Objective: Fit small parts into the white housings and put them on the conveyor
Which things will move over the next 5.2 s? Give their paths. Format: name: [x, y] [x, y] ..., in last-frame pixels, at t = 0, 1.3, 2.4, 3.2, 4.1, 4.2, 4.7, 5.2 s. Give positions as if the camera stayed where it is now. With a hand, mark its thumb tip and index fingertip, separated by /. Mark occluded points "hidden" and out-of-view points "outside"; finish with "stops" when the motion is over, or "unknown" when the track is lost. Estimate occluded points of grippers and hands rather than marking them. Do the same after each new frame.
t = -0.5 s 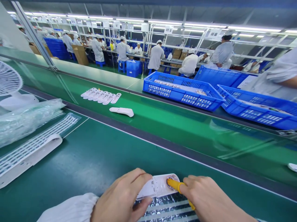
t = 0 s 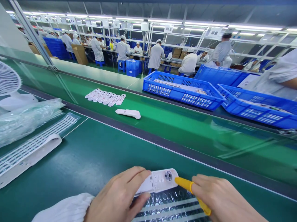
white plastic housing: [155, 181] [157, 177] [198, 130] [243, 145] stops
white plastic housing: [128, 113] [128, 113] [168, 126] [138, 146] stops
clear plastic sheet of small parts with white strips: [167, 207] [167, 207] [167, 207] [167, 207] [178, 209] [178, 209] [177, 218] [167, 217]
left hand: [143, 189]/[151, 175] [140, 183]/[148, 170] [162, 128]/[161, 124] [142, 180]/[147, 173] [160, 204]/[166, 205] [162, 206]/[167, 207] [153, 208]/[163, 201] [124, 150]/[128, 145]
right hand: [201, 194]/[191, 200] [189, 180]/[180, 178] [207, 136]/[209, 126] [187, 199]/[177, 195] [185, 205]/[175, 210] [184, 205]/[176, 213] [195, 206]/[185, 210] [200, 192]/[193, 195]

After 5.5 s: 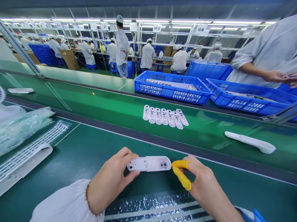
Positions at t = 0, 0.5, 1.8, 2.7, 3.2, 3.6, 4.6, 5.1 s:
white plastic housing: [149, 164] [155, 177] [154, 174] [167, 122] [263, 147] stops
white plastic housing: [25, 168] [25, 168] [25, 168] [25, 168] [25, 168] [25, 168] [25, 168] outside
clear plastic sheet of small parts with white strips: [155, 208] [155, 208] [155, 208] [170, 200] [164, 203] [165, 198] [163, 201] [152, 205]
left hand: [134, 167]/[139, 160] [139, 183]/[147, 173] [137, 180]/[144, 173] [146, 195]/[152, 189] [146, 191]/[152, 192] [151, 198]/[157, 198] [144, 199]/[155, 197] [55, 162]/[57, 161]
right hand: [183, 170]/[178, 176] [182, 180]/[175, 187] [205, 179]/[200, 190] [173, 128]/[173, 124] [171, 171]/[167, 174] [172, 192]/[165, 201] [178, 197]/[172, 200] unknown

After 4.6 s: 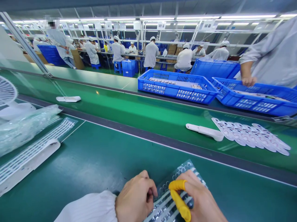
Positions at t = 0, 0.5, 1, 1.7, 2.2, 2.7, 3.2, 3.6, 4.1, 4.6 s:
white plastic housing: [29, 165] outside [99, 164] [147, 177] [146, 179] [144, 175] [144, 174] [146, 179] [170, 130] [210, 132]
clear plastic sheet of small parts with white strips: [166, 199] [155, 201] [155, 201] [155, 201] [155, 201] [155, 201] [155, 201] [155, 201] [155, 201] [168, 205]
left hand: [147, 196]/[157, 195] [63, 157]/[64, 156] [96, 155]/[97, 162] [140, 170]/[139, 179] [140, 173]/[140, 181] [139, 169]/[137, 179] [138, 167]/[136, 178] [138, 173]/[137, 182] [150, 184]/[152, 176] [153, 194]/[157, 188]

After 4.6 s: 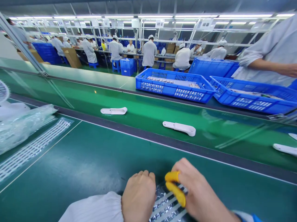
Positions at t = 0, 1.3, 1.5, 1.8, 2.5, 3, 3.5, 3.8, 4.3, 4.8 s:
white plastic housing: [114, 111] [114, 111] [114, 111] [138, 116] [154, 165] [154, 168] [154, 169] [153, 168] [155, 172] [152, 168]
clear plastic sheet of small parts with white strips: [165, 205] [165, 198] stops
left hand: [150, 193]/[154, 187] [149, 182]/[154, 178] [131, 131]/[133, 125] [131, 116]/[131, 115] [146, 160]/[142, 165] [146, 163]/[143, 168] [146, 164]/[142, 168] [144, 162]/[142, 167] [144, 166]/[142, 171] [142, 163]/[139, 170]
right hand: [172, 175]/[170, 181] [186, 180]/[183, 190] [191, 178]/[184, 182] [190, 171]/[185, 176] [178, 172]/[177, 179] [186, 180]/[179, 185] [195, 182]/[188, 188] [205, 174]/[200, 186] [191, 169]/[185, 176] [189, 168]/[183, 175]

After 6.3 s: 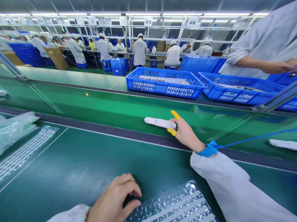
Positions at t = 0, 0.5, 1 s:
white plastic housing: [160, 123] [169, 124] [169, 124]
left hand: [136, 196]/[139, 195] [148, 198]/[152, 194] [153, 199]/[152, 194]
right hand: [170, 129]/[168, 123] [167, 146]/[162, 144] [162, 154]/[158, 153]

